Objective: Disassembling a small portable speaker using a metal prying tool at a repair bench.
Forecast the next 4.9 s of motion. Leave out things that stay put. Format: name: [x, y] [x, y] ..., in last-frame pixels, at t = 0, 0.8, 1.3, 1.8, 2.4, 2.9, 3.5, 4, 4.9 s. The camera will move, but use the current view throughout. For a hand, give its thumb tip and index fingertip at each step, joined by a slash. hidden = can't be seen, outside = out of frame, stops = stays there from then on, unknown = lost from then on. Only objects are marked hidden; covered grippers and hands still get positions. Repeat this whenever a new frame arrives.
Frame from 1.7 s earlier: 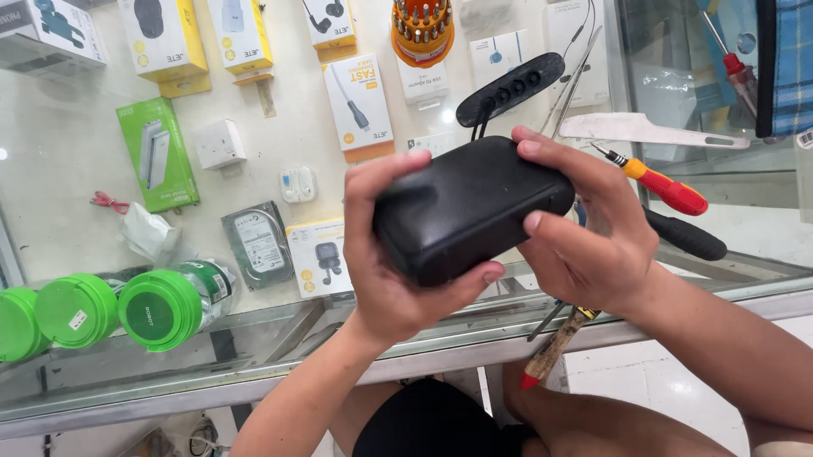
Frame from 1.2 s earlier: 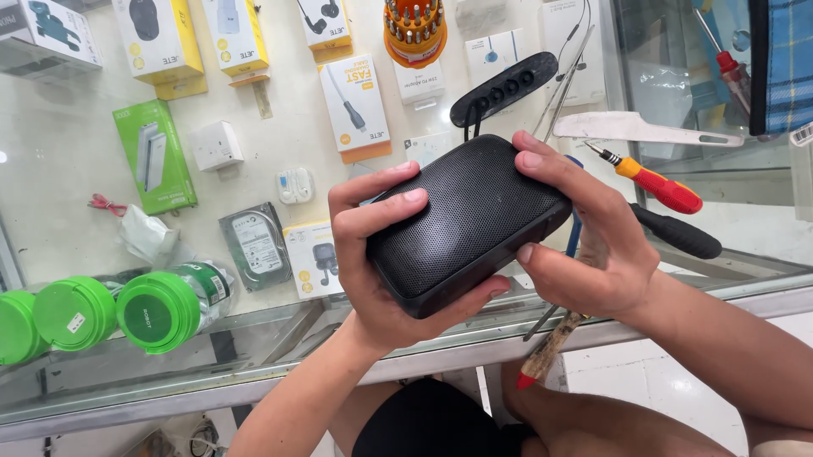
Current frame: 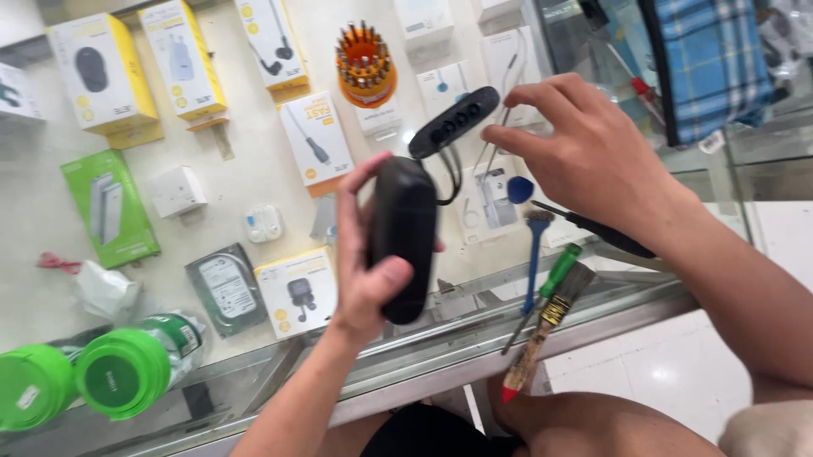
black portable speaker with strap: [404, 239] [406, 227] [418, 231] [421, 230] [419, 230] [427, 228] stops
curved metal tweezers: [495, 137] [491, 260] [494, 282] [483, 264] [486, 258] [486, 257] [487, 256] [487, 263] [486, 264]
left hand: [407, 265]/[384, 162] [440, 266]/[377, 163] [413, 248]/[382, 168] [383, 222]/[382, 172] [379, 223]/[372, 184] [394, 226]/[376, 188] [398, 222]/[388, 192] [390, 216]/[388, 186] [388, 213]/[388, 181]
right hand: [547, 131]/[494, 134] [528, 266]/[497, 249] [507, 288]/[509, 261] [511, 263]/[503, 251] [513, 268]/[502, 249] [506, 248]/[504, 248] [512, 241]/[503, 245] [513, 250]/[504, 249] [515, 251]/[504, 249]

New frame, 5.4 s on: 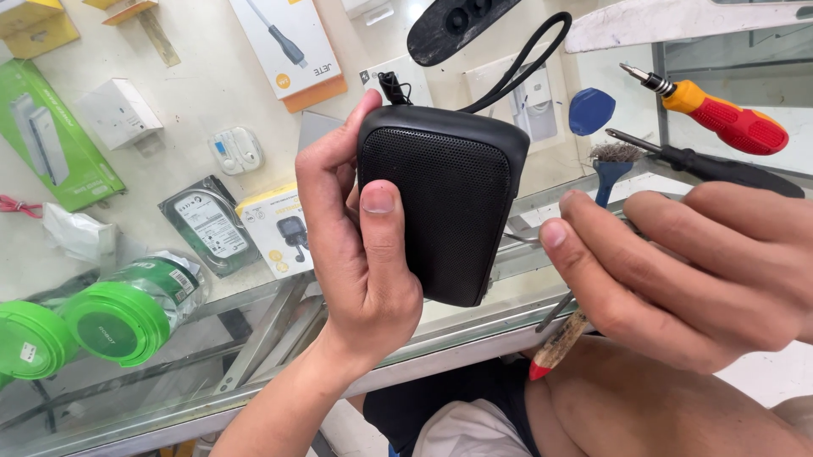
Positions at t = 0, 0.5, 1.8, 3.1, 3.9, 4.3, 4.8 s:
black portable speaker with strap: [442, 203] [444, 201] [450, 221] [456, 219] [456, 218] [453, 213] [426, 215]
curved metal tweezers: [530, 240] [523, 233] [548, 280] [536, 271] [535, 271] [540, 270] [530, 272]
left hand: [375, 191]/[367, 127] [380, 192]/[373, 127] [362, 171]/[401, 120] [370, 165]/[408, 124] [373, 167]/[406, 122] [370, 170]/[395, 116] [344, 203]/[348, 139]
right hand: [571, 245]/[566, 229] [559, 236]/[564, 233] [601, 252]/[556, 241] [563, 279]/[557, 246] [562, 280]/[557, 243] [588, 300]/[571, 248] [566, 303]/[554, 263]

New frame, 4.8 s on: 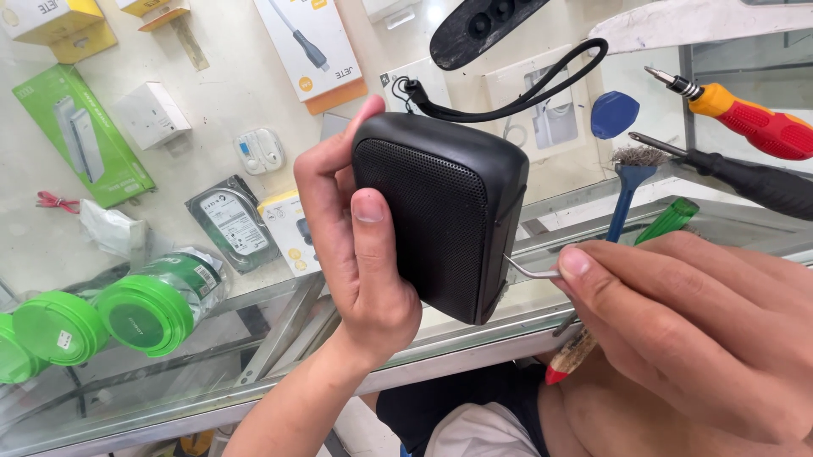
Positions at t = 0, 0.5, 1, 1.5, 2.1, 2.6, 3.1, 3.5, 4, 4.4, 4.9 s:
black portable speaker with strap: [441, 216] [436, 219] [450, 213] [460, 207] [469, 203] [455, 207] [454, 224] [512, 261] [548, 259] [545, 256] [550, 261]
curved metal tweezers: [544, 273] [540, 275] [543, 255] [546, 238] [551, 231] [628, 212] [689, 144] [705, 215] [606, 195] [606, 191] [613, 201]
left hand: [363, 203]/[367, 141] [366, 224]/[356, 155] [392, 223]/[362, 144] [411, 219]/[369, 143] [434, 219]/[378, 140] [399, 201]/[379, 132] [513, 293]/[398, 108] [522, 364]/[469, 157] [532, 353]/[512, 157] [524, 352]/[510, 158] [533, 347]/[501, 174]
right hand: [579, 305]/[567, 265] [613, 328]/[565, 272] [583, 278]/[576, 251] [580, 231]/[583, 235] [583, 213]/[602, 240] [644, 216]/[652, 188] [731, 164]/[705, 132] [629, 287]/[644, 163] [566, 354]/[534, 159] [569, 342]/[542, 148] [555, 340]/[552, 153]

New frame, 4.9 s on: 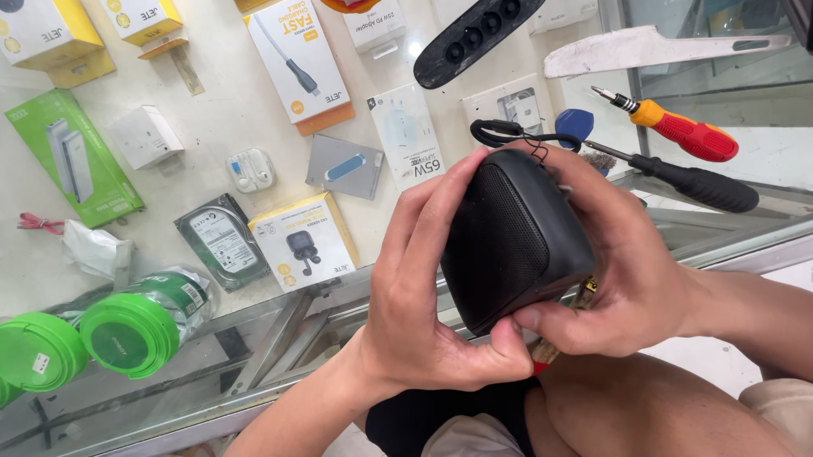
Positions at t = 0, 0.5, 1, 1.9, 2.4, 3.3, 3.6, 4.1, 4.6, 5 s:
black portable speaker with strap: [517, 240] [517, 240] [503, 220] [510, 207] [471, 234] [473, 228] [473, 229] [469, 236] [454, 249] [448, 252]
curved metal tweezers: [567, 190] [590, 225] [572, 174] [630, 216] [561, 288] [562, 273] [559, 277] [556, 276] [542, 288] [534, 289]
left hand: [506, 313]/[471, 164] [516, 313]/[473, 169] [506, 293]/[453, 140] [528, 300]/[451, 145] [499, 297]/[439, 152] [451, 248]/[435, 174] [453, 250]/[433, 176] [425, 242]/[427, 198] [407, 254]/[415, 211] [414, 246]/[417, 217]
right hand: [527, 315]/[515, 153] [530, 317]/[538, 155] [578, 260]/[545, 115] [630, 230]/[615, 177] [570, 303]/[578, 272] [586, 271]/[589, 254] [583, 276]/[587, 256] [582, 294]/[576, 266] [599, 323]/[559, 282] [574, 318]/[551, 279]

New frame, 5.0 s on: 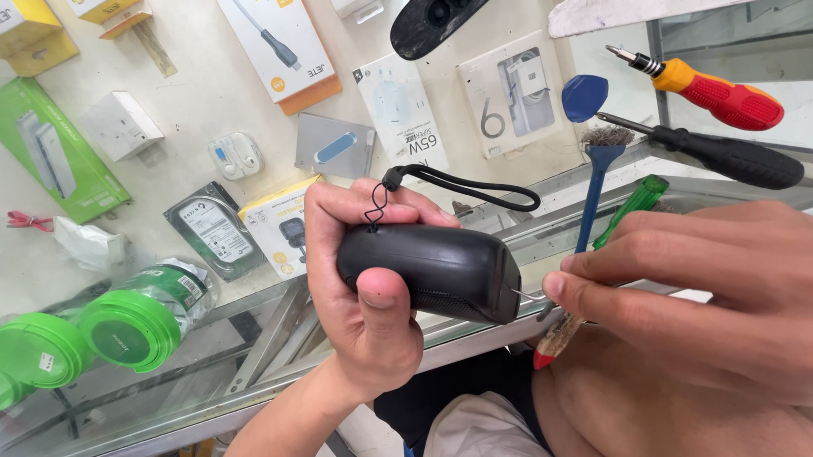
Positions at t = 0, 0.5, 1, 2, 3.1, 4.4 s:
black portable speaker with strap: [429, 272] [423, 274] [416, 273] [415, 270] [420, 279] [411, 289]
curved metal tweezers: [537, 298] [529, 289] [518, 279] [552, 271] [568, 269] [562, 276]
left hand: [378, 282]/[396, 223] [388, 292]/[385, 235] [375, 306]/[367, 238] [322, 302]/[347, 229] [315, 304]/[357, 235] [323, 289]/[353, 244]
right hand: [584, 334]/[557, 287] [575, 294]/[556, 285] [567, 278]/[542, 277] [544, 272]/[543, 261] [537, 281]/[541, 269] [522, 296]/[538, 301]

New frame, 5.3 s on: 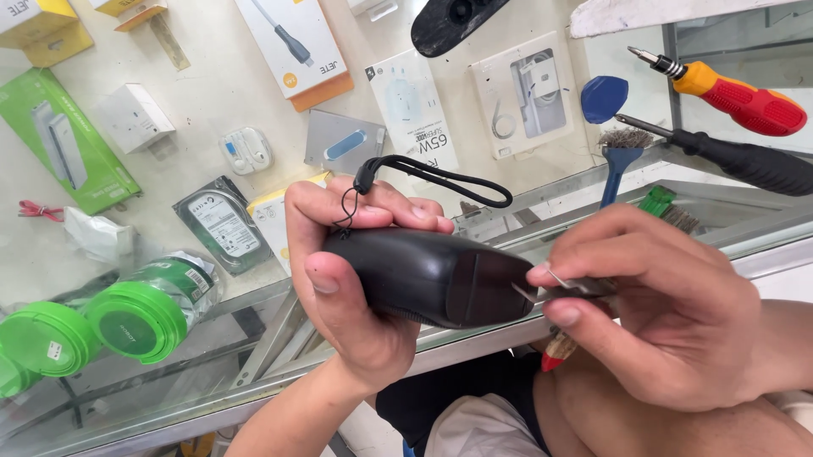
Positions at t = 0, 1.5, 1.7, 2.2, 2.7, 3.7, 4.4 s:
black portable speaker with strap: [428, 277] [439, 293] [438, 296] [436, 311] [436, 306] [435, 271] [435, 286]
curved metal tweezers: [574, 288] [580, 295] [582, 297] [580, 305] [571, 310] [690, 219] [572, 306]
left hand: [318, 270]/[370, 225] [327, 273]/[384, 237] [332, 283]/[384, 241] [352, 298]/[383, 259] [349, 298]/[375, 264] [304, 275]/[360, 225] [302, 277]/[374, 233]
right hand: [553, 301]/[547, 269] [543, 312]/[548, 297] [543, 314]/[555, 307] [537, 325]/[550, 330] [523, 319]/[536, 321] [658, 222]/[658, 178] [611, 306]/[590, 278]

